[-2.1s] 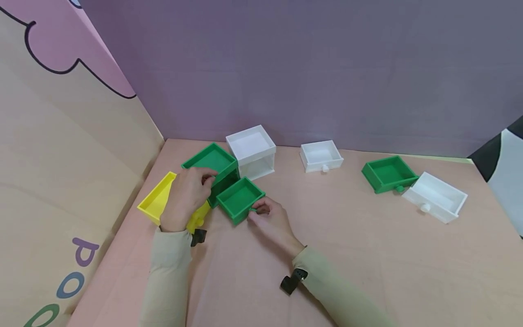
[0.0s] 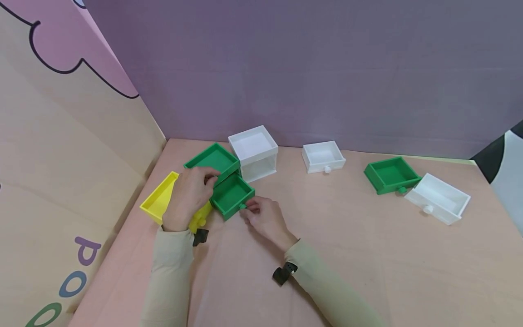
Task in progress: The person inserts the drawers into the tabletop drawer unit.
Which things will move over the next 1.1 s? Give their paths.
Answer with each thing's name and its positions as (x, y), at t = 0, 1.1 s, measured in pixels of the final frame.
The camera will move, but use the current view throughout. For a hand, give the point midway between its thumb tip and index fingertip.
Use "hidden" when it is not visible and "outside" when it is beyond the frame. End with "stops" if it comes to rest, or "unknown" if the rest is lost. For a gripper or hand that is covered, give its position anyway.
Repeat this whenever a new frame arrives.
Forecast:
right hand: (253, 208) (246, 197)

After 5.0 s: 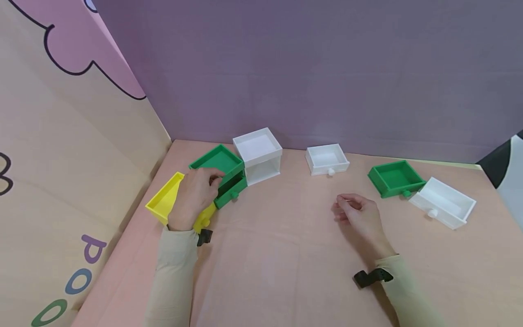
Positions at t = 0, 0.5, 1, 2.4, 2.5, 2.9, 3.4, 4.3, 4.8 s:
green drawer: (396, 178) (396, 178) (397, 179) (393, 180) (391, 181) (380, 182) (363, 188) (328, 196) (299, 196)
right hand: (344, 196) (386, 194) (412, 190) (401, 192) (399, 192) (390, 197) (374, 203) (341, 211) (314, 212)

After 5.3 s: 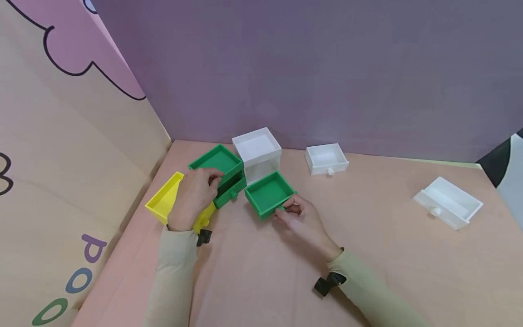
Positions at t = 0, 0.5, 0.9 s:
green drawer: (270, 194) (248, 192) (241, 193)
right hand: (288, 210) (268, 207) (261, 206)

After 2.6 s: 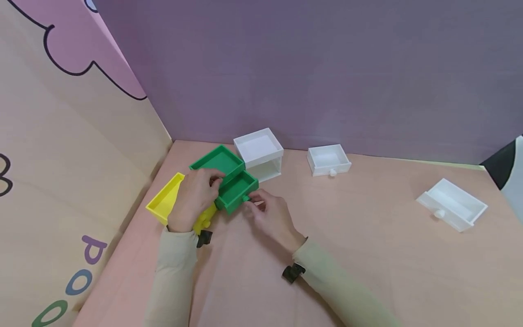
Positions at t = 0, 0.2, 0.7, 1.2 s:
right hand: (256, 200) (253, 198) (253, 194) (250, 191)

